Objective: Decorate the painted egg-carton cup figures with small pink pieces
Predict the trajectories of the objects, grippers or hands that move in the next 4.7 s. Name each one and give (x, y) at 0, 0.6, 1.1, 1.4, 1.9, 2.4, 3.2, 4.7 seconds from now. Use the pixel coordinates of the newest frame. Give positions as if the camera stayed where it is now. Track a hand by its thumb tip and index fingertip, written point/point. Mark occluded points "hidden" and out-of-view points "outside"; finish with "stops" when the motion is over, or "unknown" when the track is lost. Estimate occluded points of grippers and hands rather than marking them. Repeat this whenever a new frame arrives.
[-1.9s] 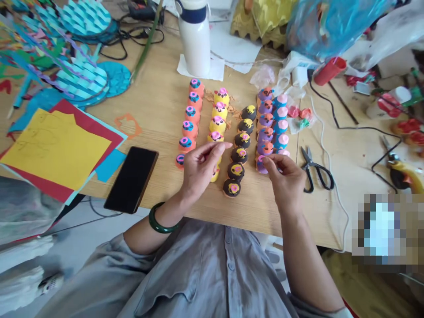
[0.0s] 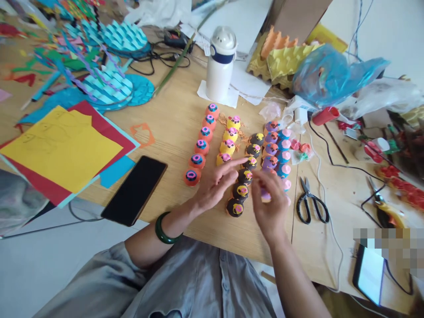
pink clay lump: (231, 205) (244, 231) (245, 239) (246, 237) (245, 236) (239, 227) (253, 231) (228, 230)
left hand: (238, 170)/(247, 162) (263, 241)/(261, 212) (248, 235)/(249, 234) (248, 237)/(243, 233) (247, 233)/(242, 231) (248, 233)/(244, 223) (239, 220)/(235, 218) (251, 233)/(248, 233)
right hand: (255, 181)/(250, 170) (247, 234)/(247, 234) (245, 244)/(246, 239) (243, 242)/(245, 234) (242, 239)/(243, 232) (245, 237)/(246, 234) (259, 234)/(251, 228) (255, 234)/(243, 243)

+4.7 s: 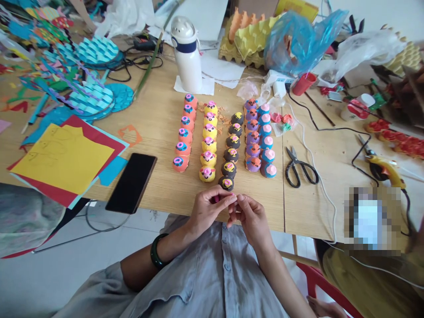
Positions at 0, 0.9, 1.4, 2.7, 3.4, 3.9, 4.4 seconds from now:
right hand: (238, 195)/(231, 207) (237, 196)/(233, 203) (235, 196)/(231, 197) (238, 196)/(234, 202) (237, 196)/(234, 203) (235, 197)/(231, 202) (237, 195)/(236, 198)

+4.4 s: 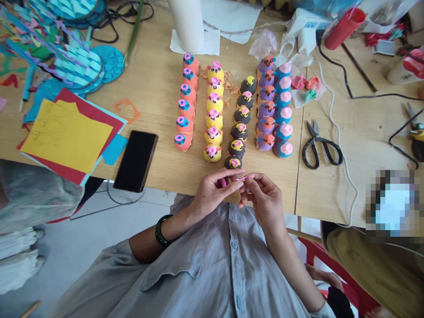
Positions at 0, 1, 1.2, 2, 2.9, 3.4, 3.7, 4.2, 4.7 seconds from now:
left hand: (243, 183)/(245, 172) (241, 182)/(246, 179) (241, 181)/(246, 182) (239, 178)/(239, 189) (241, 180)/(243, 183) (241, 178)/(243, 182) (243, 181)/(242, 182) (240, 177)/(240, 182) (239, 175)/(236, 189)
right hand: (247, 177)/(244, 180) (246, 179)/(243, 174) (247, 180)/(242, 174) (245, 181)/(241, 172) (244, 178)/(244, 181) stops

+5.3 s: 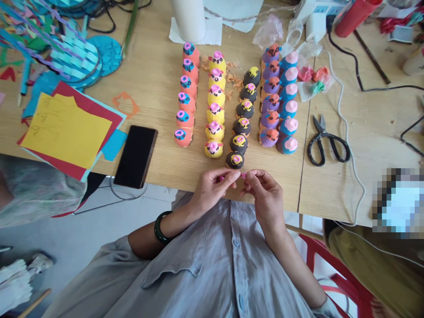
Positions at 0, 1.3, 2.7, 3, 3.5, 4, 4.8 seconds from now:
left hand: (241, 171)/(242, 180) (241, 173)/(242, 175) (242, 177)/(242, 176) (241, 175)/(241, 176) (243, 172)/(242, 175) (239, 168)/(243, 168) (242, 171)/(243, 174)

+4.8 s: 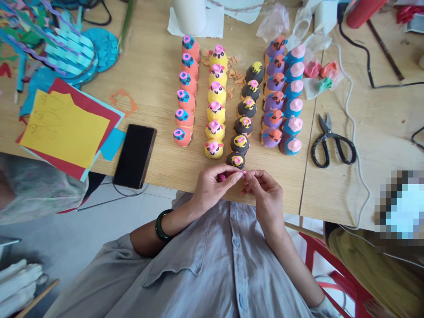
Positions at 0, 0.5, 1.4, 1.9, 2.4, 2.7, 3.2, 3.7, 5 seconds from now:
pink clay lump: (222, 178) (223, 175) (225, 177) (224, 177) (224, 179) (224, 179) (222, 178) (224, 177) (208, 121)
small pink clay piece: (244, 173) (246, 172) (244, 176) (244, 176) (246, 177) (245, 176) (243, 173) (245, 166) (262, 56)
left hand: (242, 173)/(243, 176) (245, 171)/(243, 176) (244, 171)/(241, 180) (245, 171)/(242, 178) (244, 176)/(244, 176) (243, 175)/(244, 176) (242, 173)/(242, 177) (239, 168)/(246, 170) (222, 104)/(233, 108)
right hand: (246, 173)/(245, 177) (250, 170)/(249, 173) (247, 176)/(246, 177) (251, 173)/(248, 175) (248, 175)/(247, 179) (248, 174)/(249, 173) (245, 177)/(242, 174) (249, 164)/(246, 167) (267, 52)/(264, 62)

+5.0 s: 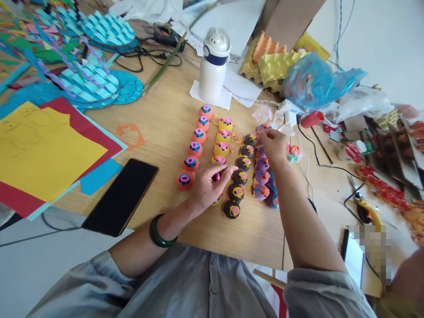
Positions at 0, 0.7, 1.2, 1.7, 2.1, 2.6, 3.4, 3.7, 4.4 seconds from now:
pink clay lump: (217, 177) (219, 178) (218, 174) (235, 187) (237, 216) (238, 226) (238, 228) (235, 229) (235, 228)
left hand: (233, 168)/(238, 170) (234, 170)/(240, 172) (232, 169)/(239, 167) (239, 187)/(246, 159) (239, 225)/(247, 203) (238, 233)/(241, 223) (237, 230)/(238, 226) (238, 233)/(241, 223) (237, 232)/(238, 227)
right hand: (260, 133)/(258, 138) (261, 137)/(255, 134) (268, 138)/(258, 132) (250, 192)/(251, 176) (238, 219)/(235, 216) (239, 231)/(238, 230) stops

